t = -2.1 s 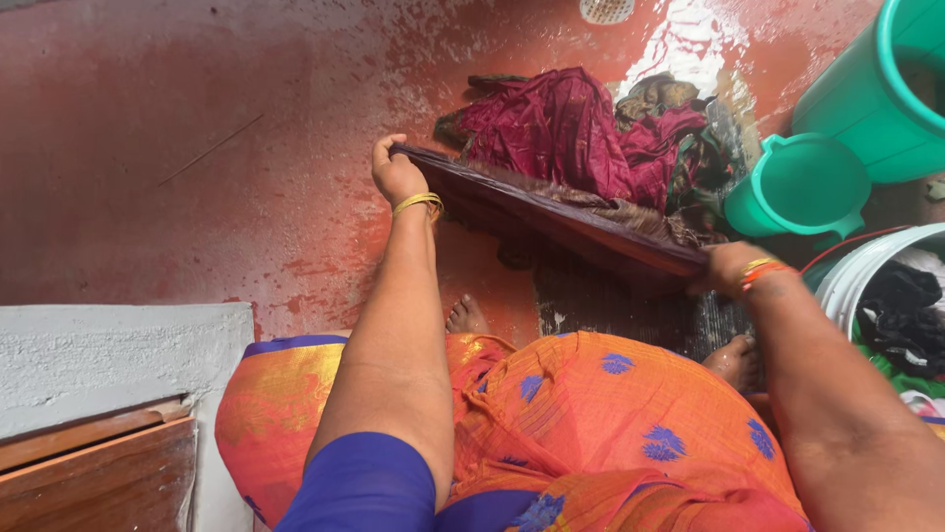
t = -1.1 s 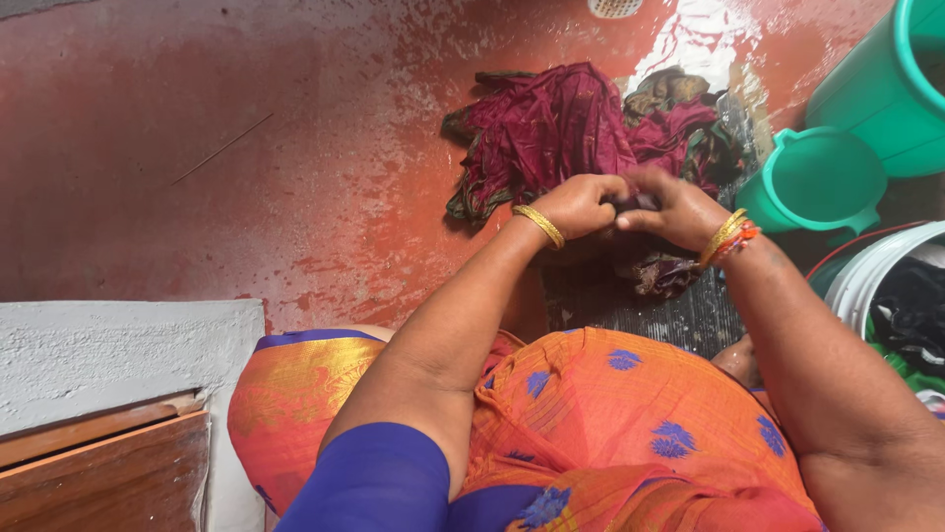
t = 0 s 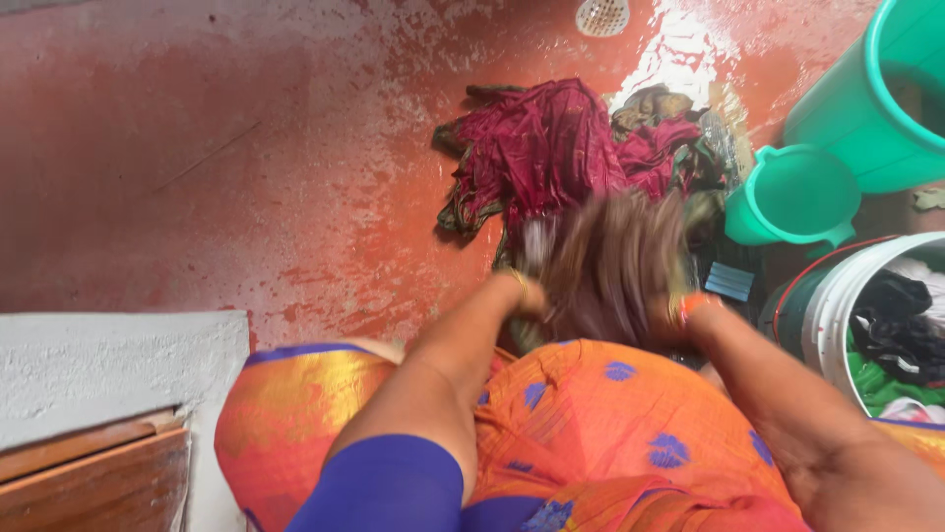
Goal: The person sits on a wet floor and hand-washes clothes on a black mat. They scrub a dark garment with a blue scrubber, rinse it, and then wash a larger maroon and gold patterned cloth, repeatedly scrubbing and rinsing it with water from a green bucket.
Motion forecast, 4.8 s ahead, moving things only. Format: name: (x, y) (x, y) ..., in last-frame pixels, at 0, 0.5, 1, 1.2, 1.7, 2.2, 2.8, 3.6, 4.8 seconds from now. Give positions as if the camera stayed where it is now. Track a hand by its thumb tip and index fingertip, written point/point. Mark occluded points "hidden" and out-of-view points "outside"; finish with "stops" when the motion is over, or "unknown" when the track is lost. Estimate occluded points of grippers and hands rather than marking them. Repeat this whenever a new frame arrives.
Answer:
maroon garment with dark gold-patterned border: (583, 199) (599, 195) (595, 204) (587, 204) (576, 203) (582, 212) (588, 193) (578, 218) (585, 182)
left hand: (537, 304)/(539, 306) (573, 263)/(600, 234) (569, 105)/(581, 74) (567, 112)/(578, 97) (516, 220)/(504, 213) (518, 192)/(519, 155) (565, 113)/(559, 104) (490, 167)/(491, 152) (491, 138)/(468, 152)
right hand: (659, 290)/(662, 288) (634, 276)/(639, 266) (651, 143)/(641, 123) (623, 181)/(617, 138) (675, 136)/(675, 113) (636, 208)/(656, 176) (624, 99)/(620, 51) (646, 212)/(649, 185) (585, 214)/(573, 205)

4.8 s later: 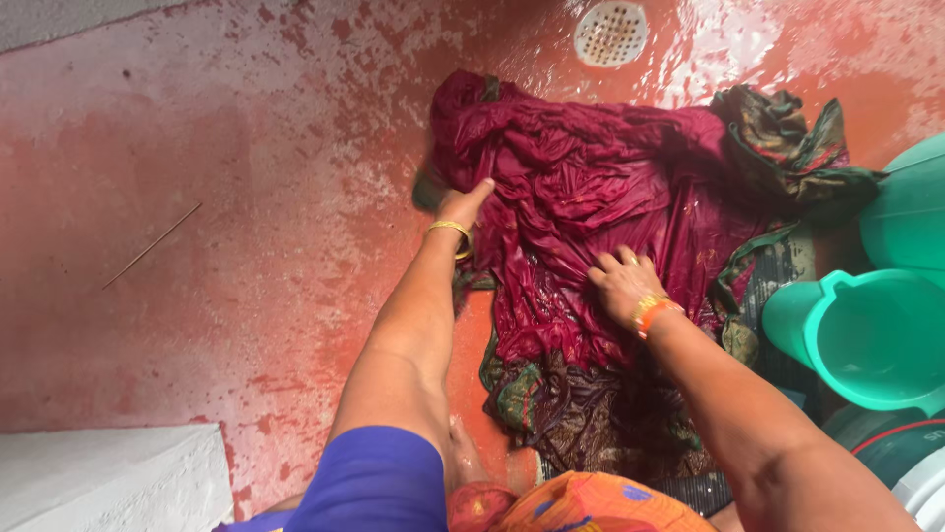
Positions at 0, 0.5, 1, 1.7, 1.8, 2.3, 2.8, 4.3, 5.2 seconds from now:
maroon garment with dark gold-patterned border: (613, 244) (617, 226) (610, 225) (633, 267) (637, 266) (635, 276) (637, 211) (623, 199) (625, 213)
left hand: (491, 188)/(465, 197) (524, 191)/(519, 138) (505, 326)/(516, 319) (578, 418)/(605, 389) (561, 419)/(570, 395) (544, 343)/(526, 311) (522, 147)/(510, 130) (579, 409)/(600, 390) (574, 392)/(574, 326)
right hand: (612, 291)/(597, 273) (635, 278)/(642, 240) (590, 284)/(579, 251) (730, 348)/(708, 314) (706, 370)/(688, 338) (692, 322)/(701, 294) (760, 156)/(770, 147) (669, 337)/(662, 320) (710, 340)/(704, 330)

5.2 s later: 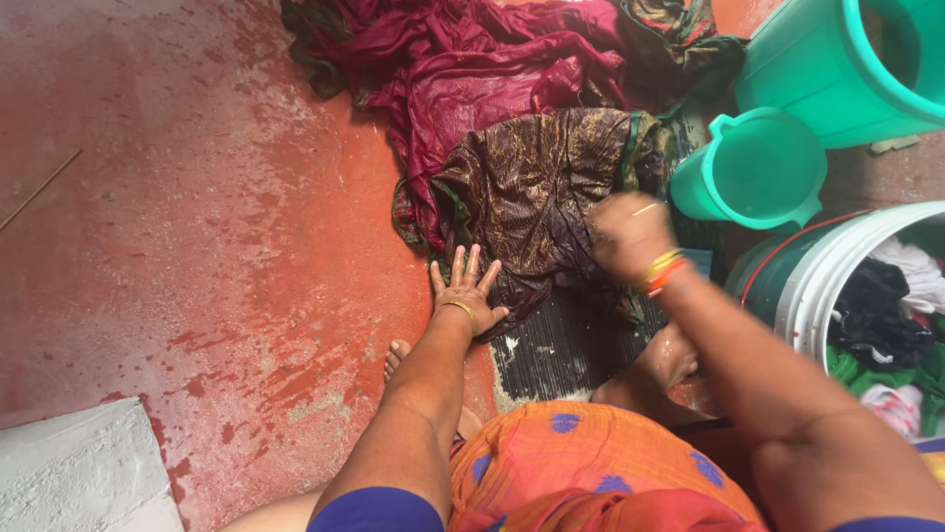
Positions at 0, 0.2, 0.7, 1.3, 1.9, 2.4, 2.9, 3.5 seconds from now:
maroon garment with dark gold-patterned border: (524, 126) (524, 126) (524, 126) (524, 126) (524, 126) (524, 126) (524, 126) (518, 153)
blue ridged scrubber bar: (697, 263) (697, 263) (697, 263) (697, 263) (697, 263) (697, 263) (554, 255) (505, 296)
green plastic mug: (753, 170) (753, 170) (753, 170) (732, 162) (715, 177) (700, 180) (718, 175) (718, 175)
left hand: (509, 314)/(499, 257) (508, 314)/(499, 255) (510, 320)/(501, 259) (508, 321)/(500, 262) (508, 323)/(501, 265) (507, 323)/(499, 265) (501, 301)/(489, 250) (494, 343)/(471, 266)
right hand: (606, 236)/(598, 227) (724, 159)/(753, 135) (685, 266)/(679, 242) (682, 172)/(732, 122) (668, 221)/(679, 212) (660, 217)/(663, 208) (560, 260)/(550, 229) (516, 315)/(492, 282)

